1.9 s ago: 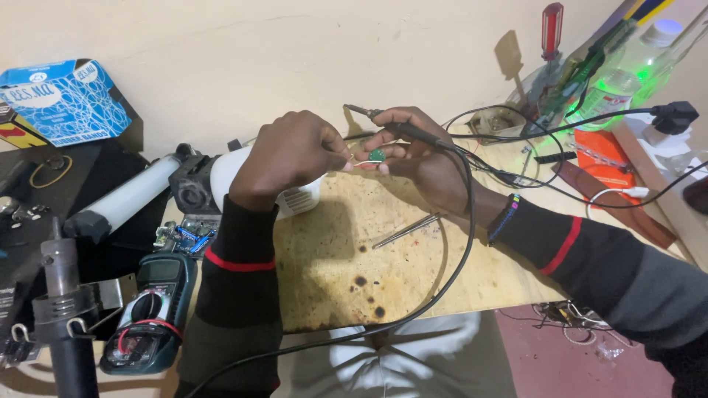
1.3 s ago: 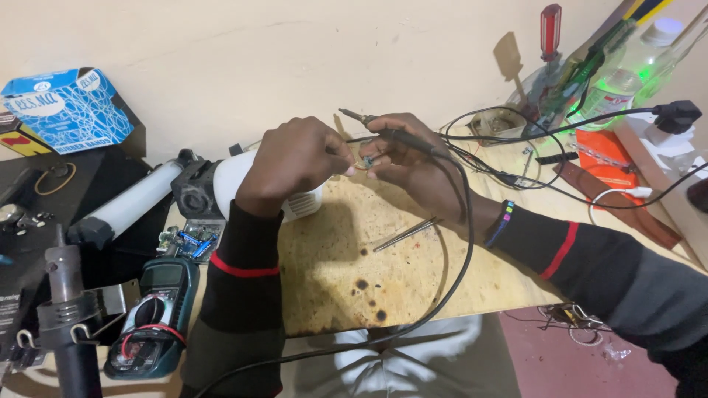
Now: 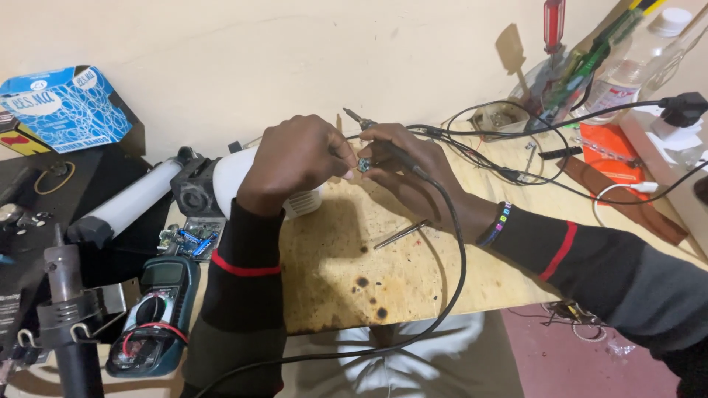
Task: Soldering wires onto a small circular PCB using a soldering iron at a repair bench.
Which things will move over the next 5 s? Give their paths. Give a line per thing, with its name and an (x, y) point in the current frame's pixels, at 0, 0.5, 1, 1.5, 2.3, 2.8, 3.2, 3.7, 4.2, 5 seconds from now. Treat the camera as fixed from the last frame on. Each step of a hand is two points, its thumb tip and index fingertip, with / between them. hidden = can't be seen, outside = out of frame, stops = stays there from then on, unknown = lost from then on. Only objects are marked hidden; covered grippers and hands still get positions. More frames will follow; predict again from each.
left hand: (345, 169)/(354, 169) (347, 167)/(355, 168) (348, 168)/(354, 172) (347, 169)/(354, 171) (350, 170)/(354, 172) (344, 165)/(350, 174) (343, 157)/(338, 173) (350, 148)/(338, 172) (345, 147)/(335, 171) (348, 154)/(335, 174)

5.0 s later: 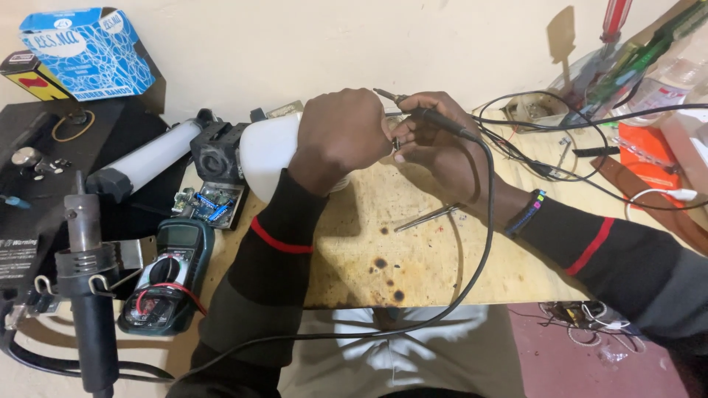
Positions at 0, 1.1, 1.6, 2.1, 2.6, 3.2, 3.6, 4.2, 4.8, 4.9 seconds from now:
black soldering iron: (426, 115) (432, 115) (454, 109) (500, 107) (475, 134) (470, 143) (466, 149) (461, 154) (456, 160) (457, 159)
left hand: (380, 130)/(365, 150) (381, 142)/(383, 149) (378, 140)/(384, 148) (365, 128)/(380, 153) (366, 131)/(375, 155) (368, 133)/(378, 153) (370, 132)/(379, 154) (372, 134)/(381, 145) stops
right hand: (395, 157)/(394, 105) (394, 154)/(399, 102) (424, 114)/(418, 90) (483, 95)/(464, 112) (449, 133)/(442, 128) (438, 135)/(431, 135) (436, 140)/(433, 136) (434, 149)/(433, 143) (433, 152)/(430, 149) (431, 153)/(428, 149)

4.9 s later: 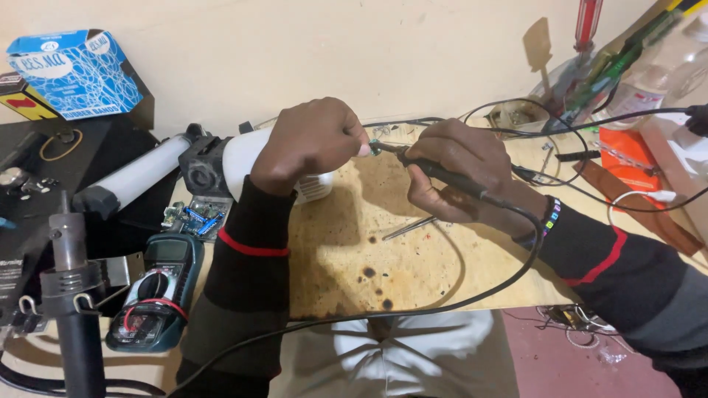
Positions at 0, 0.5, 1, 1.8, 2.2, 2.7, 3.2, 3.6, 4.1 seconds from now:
black soldering iron: (434, 169) (437, 172) (435, 172) (460, 148) (441, 141) (413, 141) (408, 137) (409, 129) (409, 128)
right hand: (409, 164)/(405, 160) (412, 166)/(408, 163) (411, 166)/(407, 163) (436, 143)/(433, 129) (420, 143)/(410, 126) (386, 166)/(383, 117) (383, 164)/(379, 121) (373, 161)/(373, 116) (376, 163)/(378, 118)

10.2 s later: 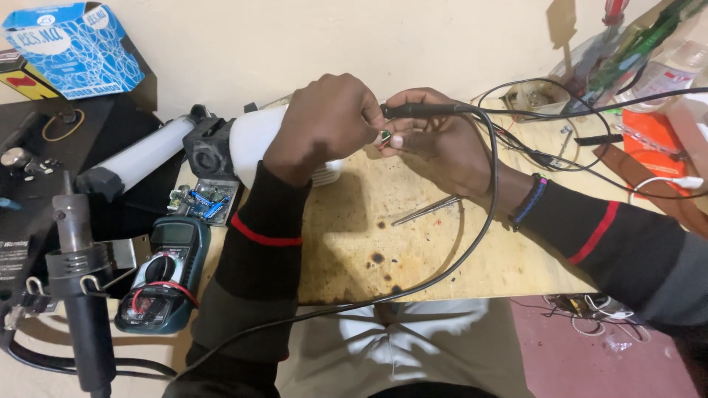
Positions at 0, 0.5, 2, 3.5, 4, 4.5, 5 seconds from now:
black soldering iron: (413, 109) (410, 111) (427, 114) (198, 189) stops
small round green PCB with wires: (385, 136) (386, 137) (389, 135) (373, 115) (381, 114) stops
left hand: (367, 132)/(380, 139) (376, 140)/(383, 138) (361, 127)/(367, 144) (351, 113)/(352, 131) (369, 117)/(369, 126) (363, 116)/(362, 134) (371, 129)/(373, 110)
right hand: (390, 143)/(385, 103) (391, 143)/(384, 110) (402, 121)/(396, 100) (405, 55)/(387, 55) (408, 121)/(396, 114) (414, 129)/(417, 126) (432, 120)/(433, 123)

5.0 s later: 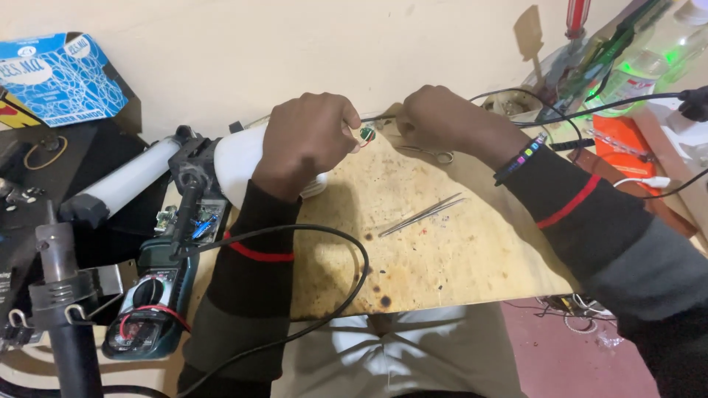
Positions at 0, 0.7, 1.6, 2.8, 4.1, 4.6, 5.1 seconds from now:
small round green PCB with wires: (367, 134) (366, 131) (351, 121) (344, 122) (331, 108) stops
short piece of solder wire: hidden hidden hidden (353, 99) (355, 116) (361, 114) (348, 117)
left hand: (355, 145)/(357, 127) (347, 129)/(353, 143) (335, 106)/(333, 138) (323, 114)/(328, 136) (310, 116)/(326, 121) (310, 115)/(325, 122) (316, 115)/(325, 118)
right hand: (415, 133)/(416, 136) (412, 132)/(406, 131) (367, 108)/(354, 117) (350, 113)/(340, 112) (361, 119)/(350, 120) (361, 115)/(357, 117) (358, 126)/(340, 120)

